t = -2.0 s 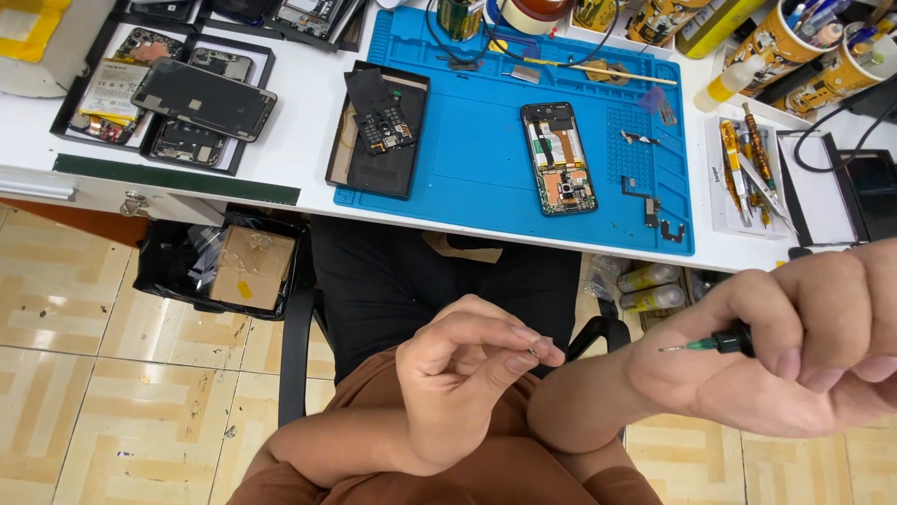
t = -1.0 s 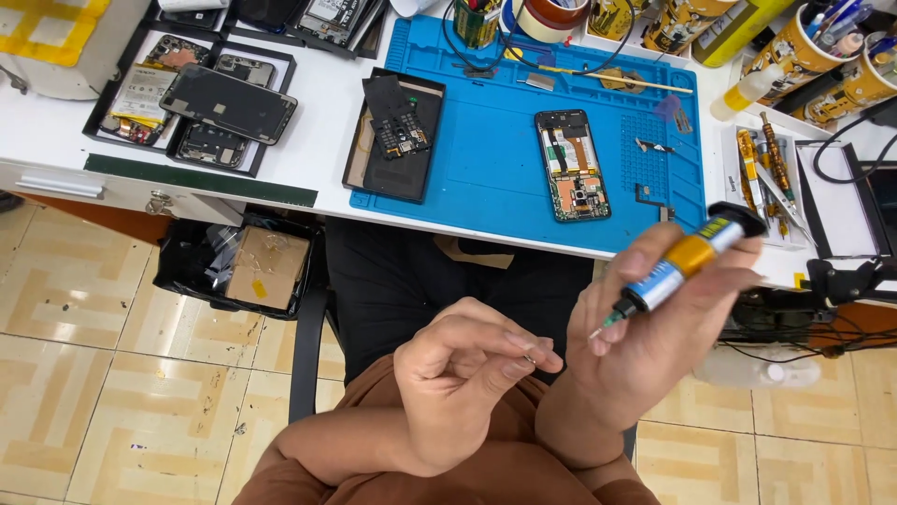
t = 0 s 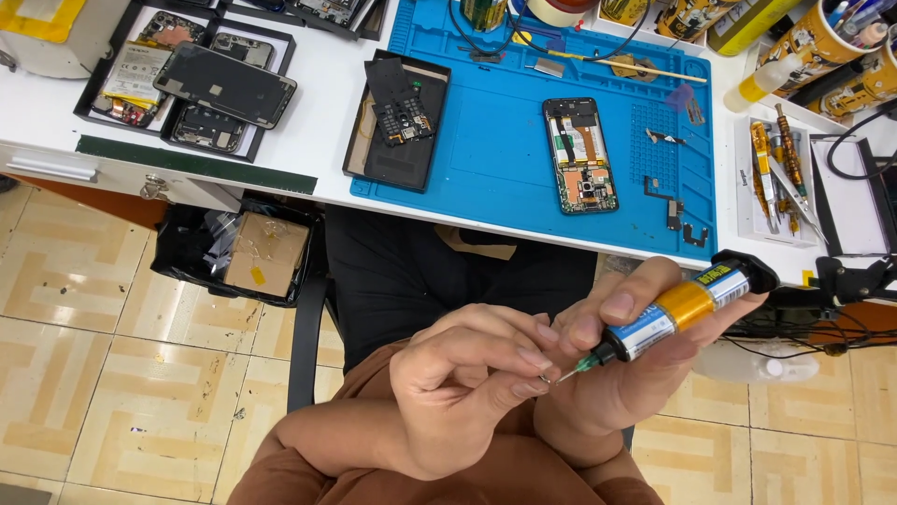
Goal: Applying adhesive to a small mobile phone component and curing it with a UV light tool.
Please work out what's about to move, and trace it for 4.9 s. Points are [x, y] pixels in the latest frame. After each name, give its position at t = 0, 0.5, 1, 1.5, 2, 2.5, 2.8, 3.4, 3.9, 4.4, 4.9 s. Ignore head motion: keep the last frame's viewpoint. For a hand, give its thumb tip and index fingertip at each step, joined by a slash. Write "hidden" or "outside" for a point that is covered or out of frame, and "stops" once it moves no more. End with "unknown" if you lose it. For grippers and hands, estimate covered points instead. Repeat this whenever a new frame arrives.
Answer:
right hand: [700, 333]/[713, 270] [714, 332]/[622, 308] [719, 344]/[667, 287] [705, 344]/[762, 289] [705, 346]/[744, 285] [697, 351]/[761, 308] [719, 347]/[683, 283] [722, 339]/[665, 285] [717, 340]/[676, 284] [717, 338]/[679, 280] [705, 340]/[729, 275]

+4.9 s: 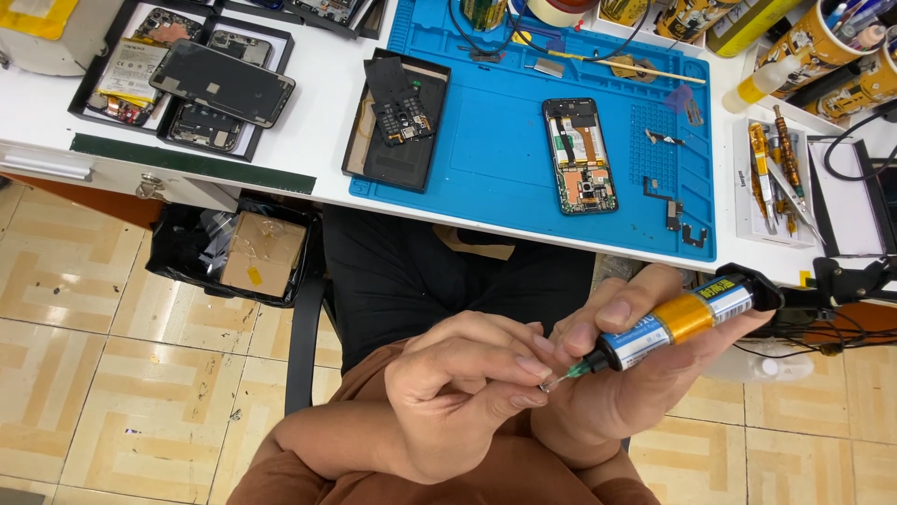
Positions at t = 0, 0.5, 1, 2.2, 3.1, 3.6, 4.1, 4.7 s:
adhesive syringe with orange tape: [681, 317] [682, 316] [678, 313] [675, 307] [660, 292] stops
right hand: [710, 343]/[733, 277] [703, 343]/[767, 287] [719, 338]/[697, 273] [728, 319]/[617, 320] [673, 321]/[737, 252] stops

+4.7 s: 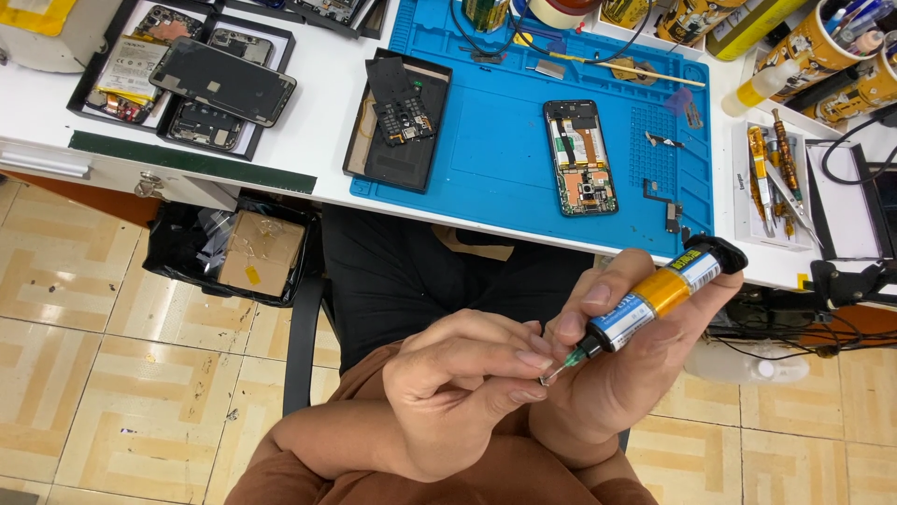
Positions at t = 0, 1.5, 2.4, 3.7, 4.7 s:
adhesive syringe with orange tape: [657, 295] [512, 114] stops
tiny phone component: [544, 380] [413, 236] [450, 377] [465, 366] [475, 350]
green and yellow UV lamp: [485, 13] outside [551, 478] outside outside
left hand: [541, 388]/[535, 366] [410, 243]/[415, 223] [465, 369]/[460, 359] [480, 370]/[461, 343] [486, 352]/[472, 329]
right hand: [672, 323]/[738, 257] outside [609, 363]/[564, 354] [650, 484]/[618, 369] [648, 475]/[631, 354]

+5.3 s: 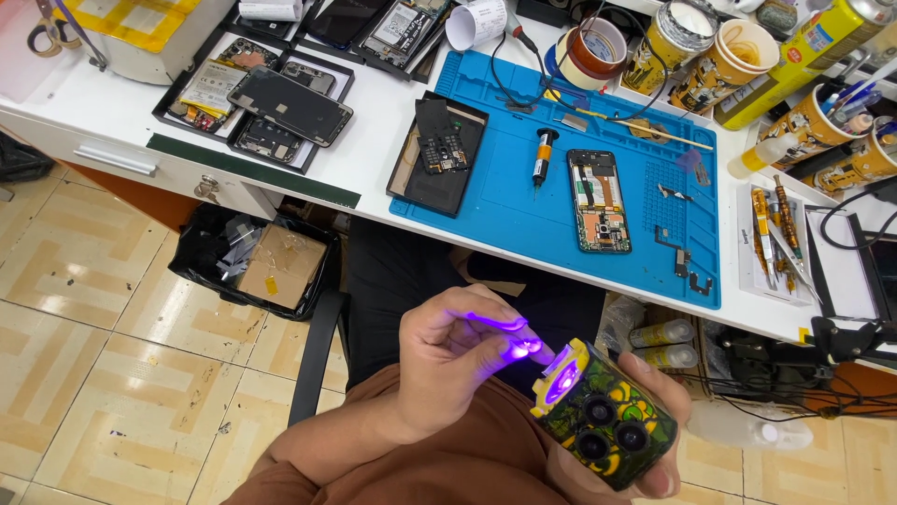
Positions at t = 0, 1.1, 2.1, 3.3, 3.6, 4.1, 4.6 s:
tiny phone component: [516, 341] [521, 339] [515, 335] [515, 321] [517, 316] stops
green and yellow UV lamp: [603, 417] [606, 414] [592, 428] [599, 402] [603, 398] [601, 393] [597, 390]
left hand: [522, 346]/[514, 325] [529, 342]/[519, 320] [527, 343]/[519, 319] [524, 323]/[520, 315] [520, 320]/[518, 310] stops
right hand: [665, 466]/[642, 372] [663, 458]/[647, 370] [545, 445]/[642, 385] [604, 441]/[631, 458] [628, 449]/[655, 393] [616, 440]/[641, 453] [604, 431]/[636, 454]

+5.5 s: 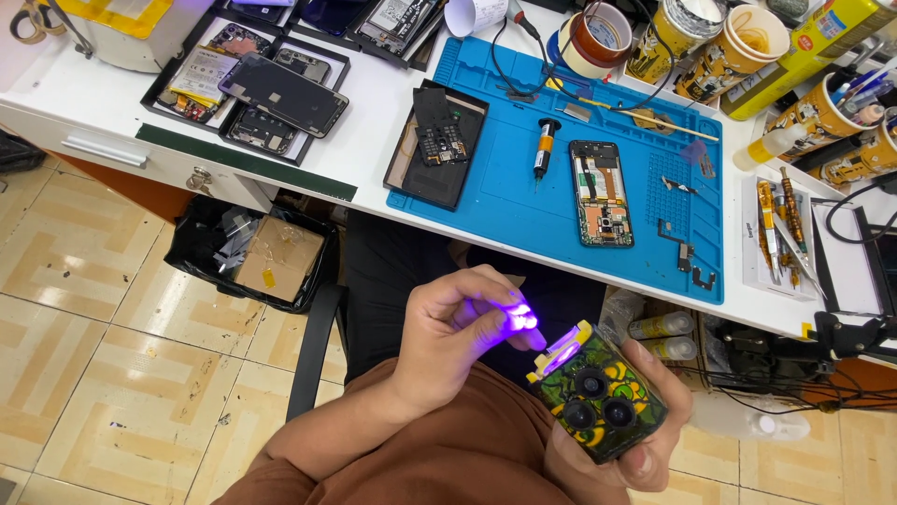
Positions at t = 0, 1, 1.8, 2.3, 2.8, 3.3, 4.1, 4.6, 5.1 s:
tiny phone component: [516, 314] [519, 316] [523, 314] [524, 320] [524, 326] [522, 324] [538, 315] [540, 328] [538, 334]
left hand: [517, 319]/[519, 306] [517, 319]/[520, 307] [521, 319]/[522, 306] [520, 323]/[523, 312] [519, 329]/[522, 316] [519, 329]/[519, 316] [534, 320]/[538, 305] [539, 334]/[540, 318] [536, 337]/[537, 323]
right hand: [624, 451]/[641, 419] [633, 446]/[651, 372] [632, 440]/[654, 368] [615, 429]/[642, 429] [623, 443]/[645, 416] [627, 446]/[649, 368] [599, 427]/[633, 432] [612, 438]/[640, 455] [632, 465]/[644, 390]

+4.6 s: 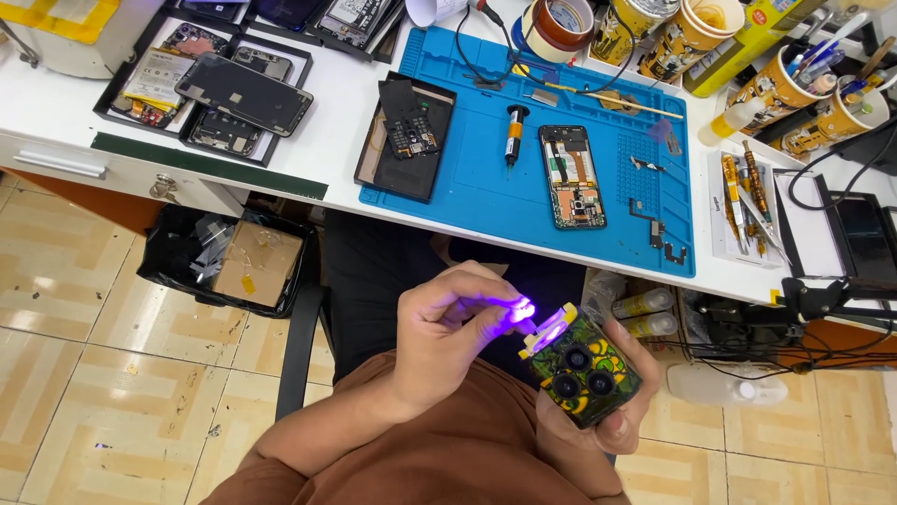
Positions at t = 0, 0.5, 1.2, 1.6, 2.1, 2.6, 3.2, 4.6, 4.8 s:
tiny phone component: [517, 310] [516, 316] [510, 304] [492, 276] [487, 280] [489, 285] [493, 285] [507, 329] [506, 332]
green and yellow UV lamp: [580, 369] [581, 379] [562, 353] [541, 316] [539, 316] [540, 321] [542, 321] [574, 389] [579, 392]
left hand: [516, 317]/[516, 300] [514, 320]/[514, 305] [512, 304]/[515, 295] [493, 279]/[495, 270] [488, 285]/[489, 273] [491, 287]/[493, 277] [494, 287]/[496, 278] [508, 332]/[506, 322] [507, 337]/[504, 324]
right hand: [594, 412]/[619, 425] [614, 436]/[622, 363] [571, 402]/[598, 392] [553, 367]/[561, 340] [551, 366]/[556, 338] [554, 369]/[559, 342] [557, 368]/[565, 344] [618, 435]/[605, 353] [622, 438]/[610, 357]

